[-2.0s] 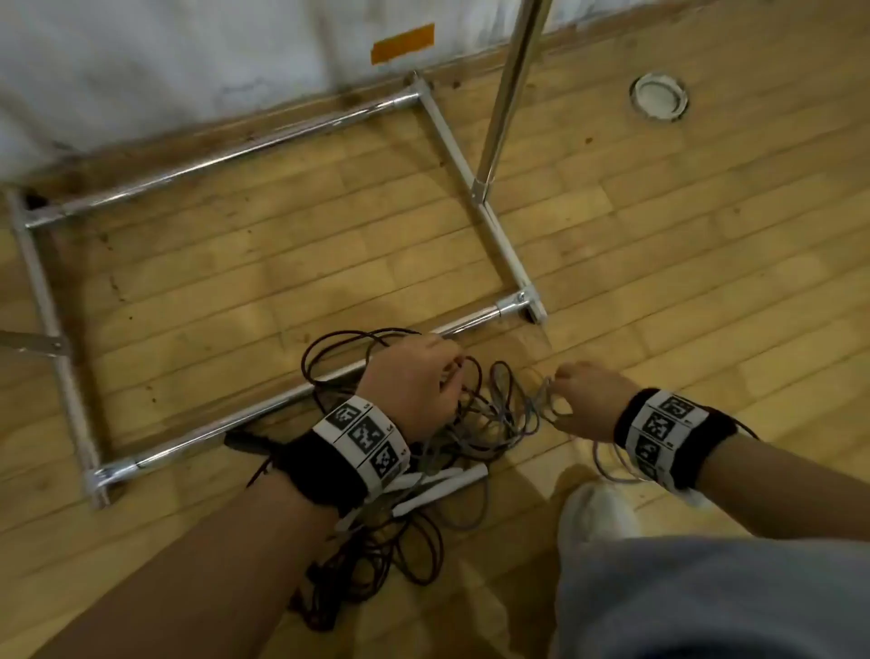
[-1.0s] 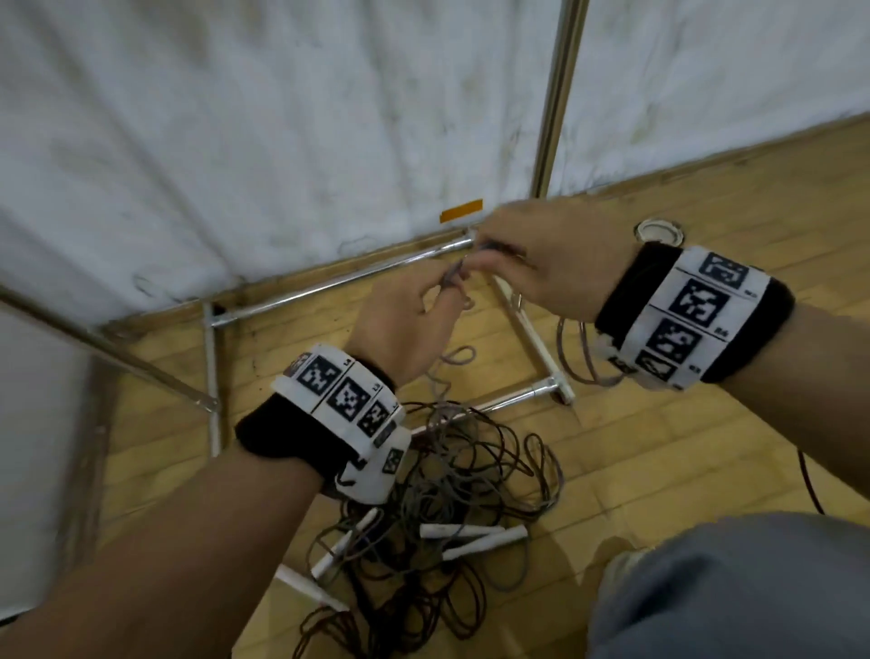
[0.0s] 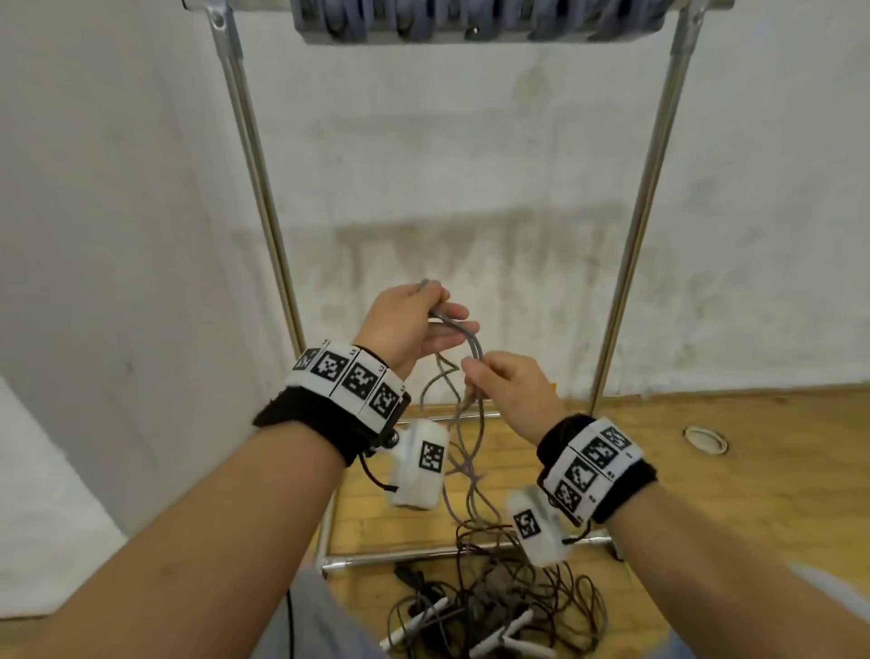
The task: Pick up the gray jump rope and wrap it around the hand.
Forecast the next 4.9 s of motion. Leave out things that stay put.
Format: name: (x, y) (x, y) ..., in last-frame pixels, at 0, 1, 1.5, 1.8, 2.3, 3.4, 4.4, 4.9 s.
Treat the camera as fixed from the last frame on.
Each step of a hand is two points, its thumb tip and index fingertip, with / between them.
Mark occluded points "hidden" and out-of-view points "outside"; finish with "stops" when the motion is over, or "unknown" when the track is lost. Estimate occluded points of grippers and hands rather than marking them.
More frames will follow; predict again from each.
gray jump rope with white handles: (469, 408) (456, 422) (434, 405) (465, 420) (465, 424) (466, 410) (450, 411) (442, 405)
left hand: (435, 281)/(447, 295) (445, 390)/(451, 397) (415, 358)/(422, 368) (480, 433)/(482, 435) (445, 387)/(453, 399) (476, 429)/(476, 429) (454, 415)/(455, 425) (452, 414)/(450, 426)
right hand: (463, 356)/(467, 389) (462, 364)/(457, 376) (441, 419)/(450, 447) (465, 360)/(467, 379) (472, 386)/(462, 382) (479, 363)/(472, 374) (457, 423)/(460, 431) (465, 383)/(469, 404)

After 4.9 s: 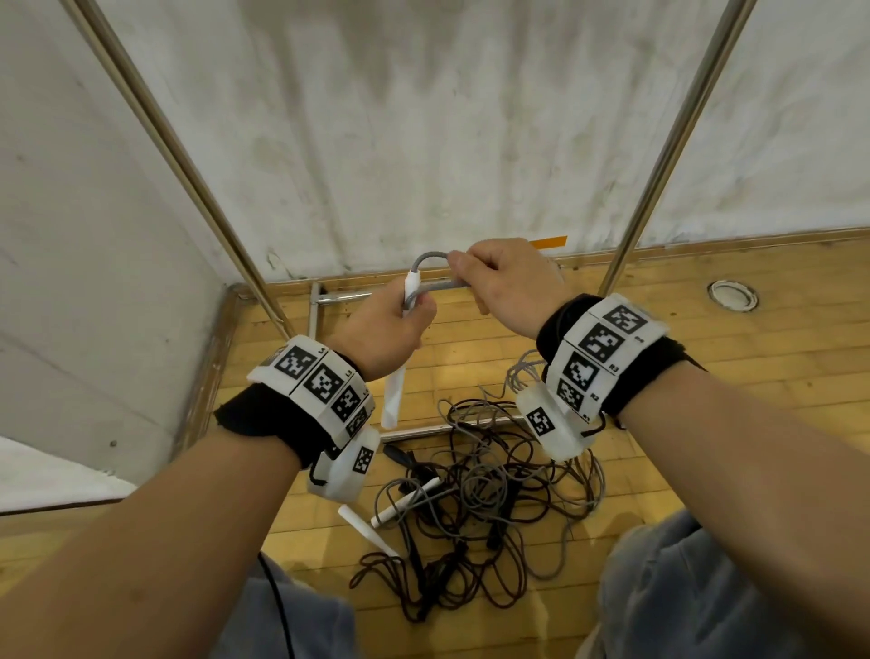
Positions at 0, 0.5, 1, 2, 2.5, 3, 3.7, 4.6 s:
gray jump rope with white handles: (415, 285) (414, 307) (422, 292) (396, 219) (361, 226) (347, 215) (311, 218) (446, 321)
left hand: (432, 297)/(428, 316) (425, 322)/(410, 330) (439, 310)/(426, 325) (406, 244)/(417, 255) (381, 237)/(386, 256) (362, 215)/(387, 224) (319, 230)/(312, 236) (420, 348)/(435, 330)
right hand: (448, 250)/(457, 281) (441, 278)/(464, 301) (443, 252)/(439, 279) (466, 231)/(452, 254) (433, 273)/(433, 297) (408, 288)/(409, 333) (418, 314)/(443, 337) (465, 246)/(487, 267)

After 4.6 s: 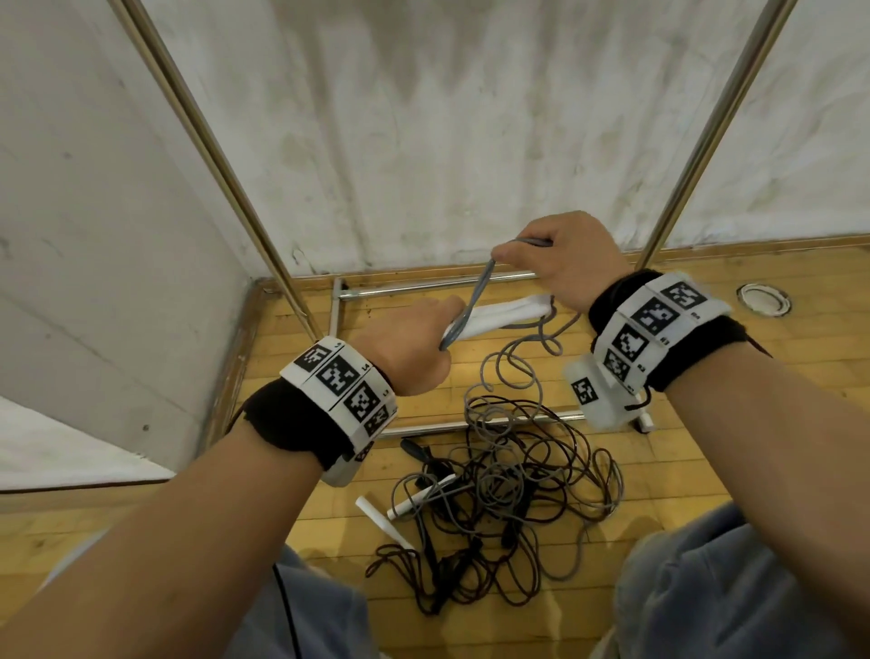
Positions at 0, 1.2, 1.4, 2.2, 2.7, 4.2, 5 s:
gray jump rope with white handles: (469, 319) (399, 241) (394, 249) (429, 286) (453, 306) (445, 223) (431, 270)
left hand: (442, 345)/(458, 327) (410, 262)/(386, 252) (400, 277)/(384, 253) (412, 306)/(399, 294) (439, 319)/(444, 313) (460, 247)/(423, 243) (432, 283)/(404, 279)
right hand: (490, 245)/(512, 266) (454, 296)/(467, 316) (456, 284)/(471, 310) (435, 315)/(461, 338) (461, 265)/(502, 283) (458, 281)/(470, 307) (473, 282)/(499, 318)

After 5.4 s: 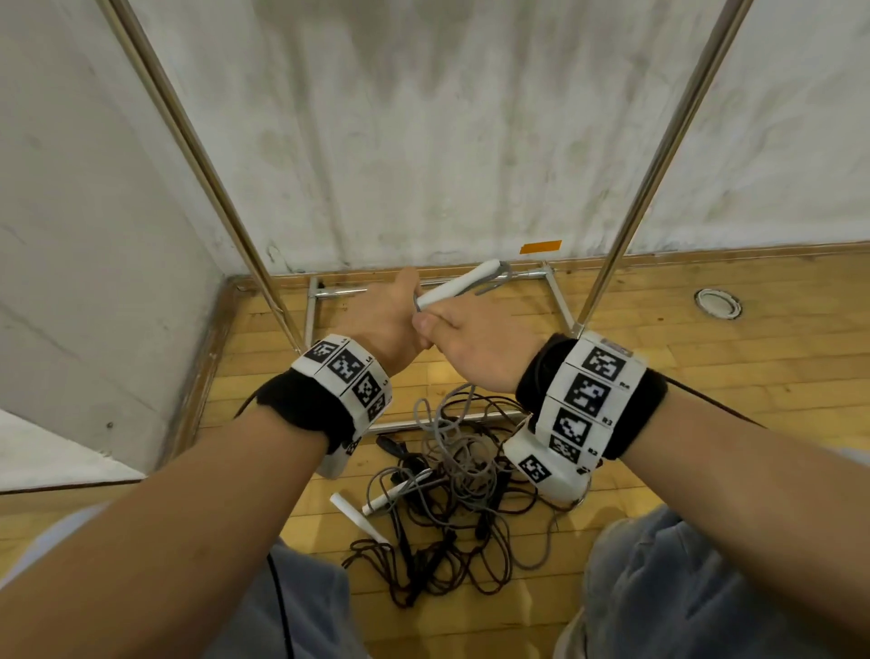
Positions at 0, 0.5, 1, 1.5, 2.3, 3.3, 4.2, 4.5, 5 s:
gray jump rope with white handles: (438, 294) (448, 319) (461, 279) (416, 229) (397, 267) (446, 305) (414, 225) (402, 221) (370, 211)
left hand: (419, 318)/(413, 302) (421, 327)/(419, 319) (459, 309)/(443, 293) (420, 245)/(401, 238) (380, 288)/(376, 267) (442, 325)/(436, 315) (417, 249)/(392, 242) (406, 238)/(393, 212) (386, 215)/(357, 225)
right hand: (415, 312)/(429, 348) (476, 239)/(494, 264) (494, 268)/(502, 265) (425, 272)/(442, 323) (424, 307)/(450, 323) (462, 249)/(504, 276) (428, 252)/(436, 313) (415, 281)/(418, 302) (461, 269)/(464, 295)

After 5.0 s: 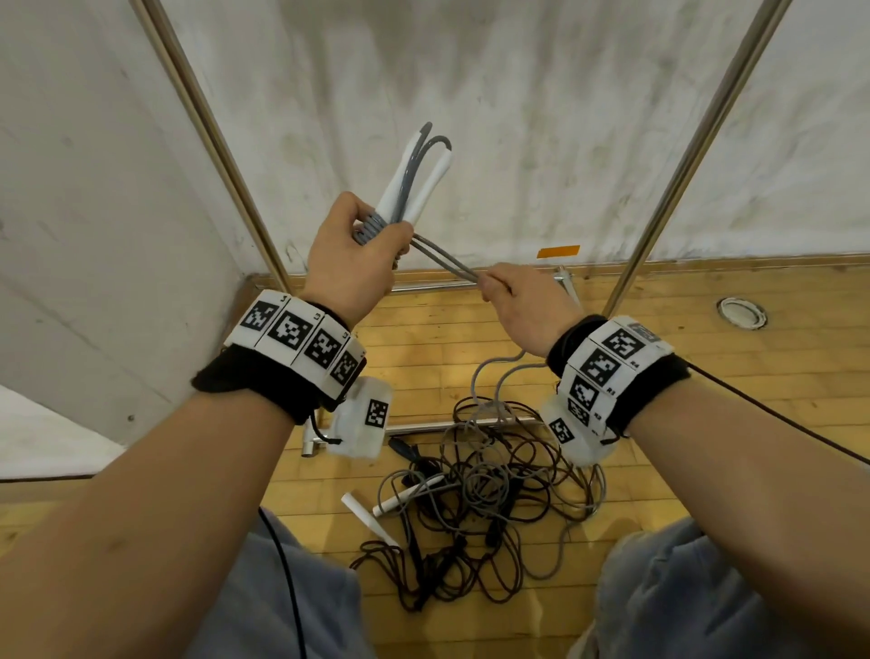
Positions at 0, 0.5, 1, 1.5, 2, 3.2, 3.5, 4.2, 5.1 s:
gray jump rope with white handles: (391, 215) (381, 234) (429, 299) (460, 327) (466, 277) (439, 229) (410, 222) (423, 263) (474, 330)
left hand: (409, 219)/(379, 229) (386, 243)/(361, 237) (422, 316)/(423, 303) (450, 339)/(437, 339) (477, 297)/(458, 298) (440, 227)/(428, 240) (421, 218)/(411, 216) (432, 277)/(409, 259) (486, 342)/(455, 344)
right hand: (481, 274)/(483, 300) (437, 266)/(460, 306) (448, 277)/(457, 311) (470, 254)/(478, 272) (504, 274)/(488, 274) (445, 279)/(443, 301) (449, 267)/(446, 295) (452, 280)/(471, 320) (480, 254)/(484, 270)

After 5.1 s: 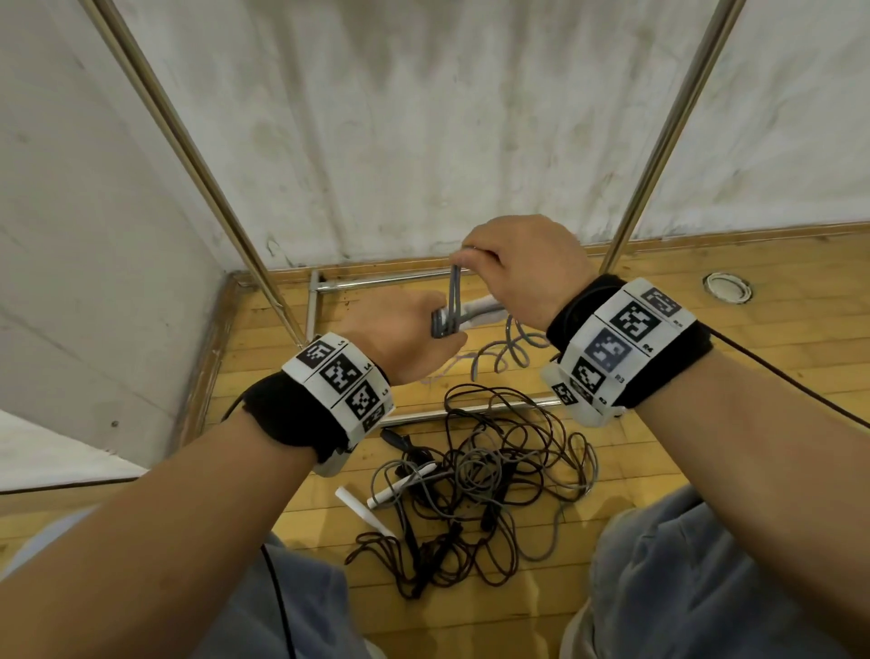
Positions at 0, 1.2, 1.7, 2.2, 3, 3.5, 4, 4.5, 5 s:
gray jump rope with white handles: (453, 317) (404, 237) (394, 219) (379, 244) (446, 315) (457, 310) (393, 249) (378, 242) (457, 318)
left hand: (466, 328)/(435, 331) (415, 228)/(398, 244) (410, 209)/(405, 218) (396, 250)/(373, 243) (466, 336)/(455, 309) (470, 323)/(446, 318) (398, 223)/(387, 237) (390, 251)/(370, 238) (489, 339)/(450, 333)
right hand: (453, 238)/(460, 254) (427, 248)/(443, 304) (439, 241)/(467, 289) (438, 269)/(454, 287) (437, 263)/(451, 286) (448, 259)/(479, 280) (413, 253)/(413, 286) (434, 273)/(458, 289) (441, 262)/(454, 281)

